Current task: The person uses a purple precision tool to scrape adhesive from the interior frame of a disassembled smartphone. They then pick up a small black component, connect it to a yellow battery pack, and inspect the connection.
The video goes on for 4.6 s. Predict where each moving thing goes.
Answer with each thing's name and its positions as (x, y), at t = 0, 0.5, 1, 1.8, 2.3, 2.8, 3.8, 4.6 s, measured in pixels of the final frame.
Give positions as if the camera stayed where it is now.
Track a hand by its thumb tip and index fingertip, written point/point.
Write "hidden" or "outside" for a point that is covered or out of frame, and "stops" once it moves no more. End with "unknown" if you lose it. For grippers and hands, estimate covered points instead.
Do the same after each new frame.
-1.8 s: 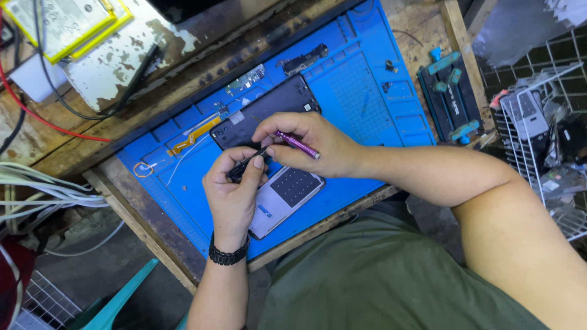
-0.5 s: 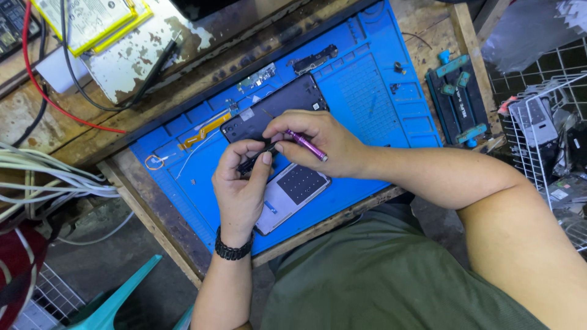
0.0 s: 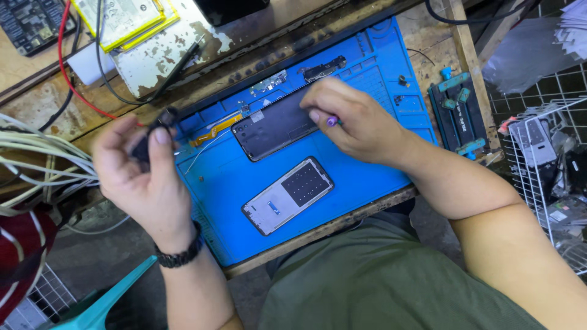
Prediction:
purple precision tool: (330, 120) (318, 168) (320, 167) (325, 165) stops
small black speaker component: (154, 135) (155, 71) (147, 86) stops
black test probe with lead: (178, 68) (178, 68) (187, 68) (202, 68) (210, 74) (196, 65) (184, 59) (187, 61)
red test lead wire: (90, 104) (90, 104) (90, 104) (66, 119) (62, 118) (47, 112) (53, 92) (59, 91)
left hand: (160, 131)/(147, 125) (140, 75)/(123, 63) (133, 105)/(118, 95) (118, 140)/(114, 128) (142, 129)/(131, 127) (139, 104)/(132, 101) (155, 81)/(150, 70) (158, 80)/(150, 68)
right hand: (312, 120)/(305, 112) (329, 165)/(331, 162) (271, 152)/(258, 141) (201, 93)/(205, 79) (206, 94)/(203, 82) (190, 80)/(182, 66) (175, 69)/(169, 53) (177, 70)/(172, 56)

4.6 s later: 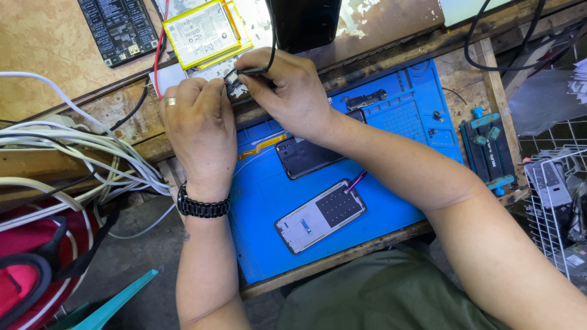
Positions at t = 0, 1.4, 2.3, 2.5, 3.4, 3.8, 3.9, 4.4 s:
small black speaker component: (232, 83) (232, 83) (232, 83) (231, 82) (220, 93) (312, 139) (316, 135) (312, 138)
black test probe with lead: (252, 71) (252, 69) (289, 93) (294, 94) (304, 88) (320, 98) stops
red test lead wire: (156, 79) (149, 84) (135, 83) (165, 106) stops
left hand: (227, 83)/(224, 72) (224, 83)/(221, 72) (205, 111)/(192, 92) (227, 94)/(214, 71) (199, 92)/(195, 84) (289, 134)/(287, 125) (292, 142)/(283, 128) (296, 136)/(295, 127)
right hand: (243, 78)/(242, 65) (241, 78)/(239, 64) (305, 117)/(302, 94) (313, 107)/(314, 102) (320, 97)/(324, 71) (316, 124)/(303, 111) (319, 125)/(308, 114) (319, 131)/(311, 123)

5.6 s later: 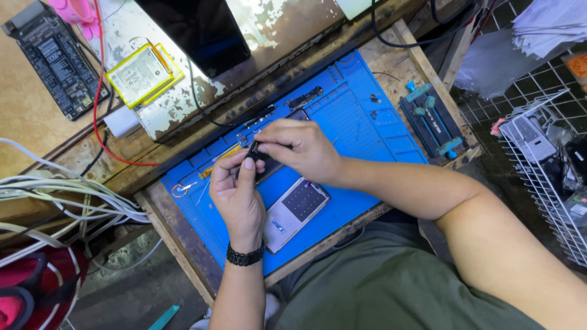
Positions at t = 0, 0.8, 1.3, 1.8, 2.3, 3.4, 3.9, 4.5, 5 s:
small black speaker component: (251, 153) (262, 158) (264, 161) (266, 159) (255, 155) (260, 155) stops
left hand: (248, 156)/(241, 150) (260, 160)/(254, 147) (259, 159)/(262, 151) (263, 160)/(264, 153) (262, 160)/(258, 152) (269, 164)/(263, 152) (269, 162)/(262, 148) (269, 160)/(263, 147) (269, 166)/(263, 153)
right hand: (264, 148)/(257, 138) (267, 147)/(254, 144) (269, 145)/(259, 142) (270, 144)/(262, 143) (266, 152)/(259, 143) (268, 161)/(261, 143) stops

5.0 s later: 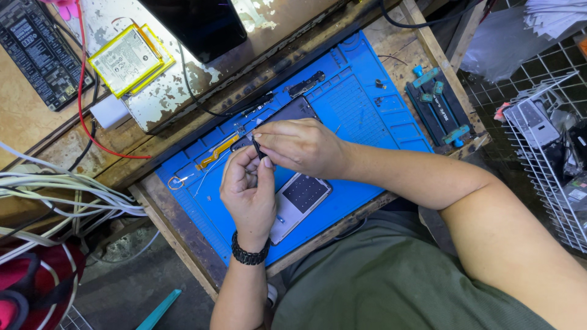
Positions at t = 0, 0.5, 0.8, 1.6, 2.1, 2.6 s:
left hand: (267, 159)/(260, 145) (267, 158)/(260, 143) (268, 157)/(259, 142) (268, 159)/(260, 144) (253, 156)/(249, 143) (258, 149)/(257, 139)
right hand: (265, 153)/(259, 138) (264, 151)/(259, 136) (265, 152)/(260, 138) (266, 151)/(260, 137) (267, 149)/(256, 136) (275, 145)/(269, 139)

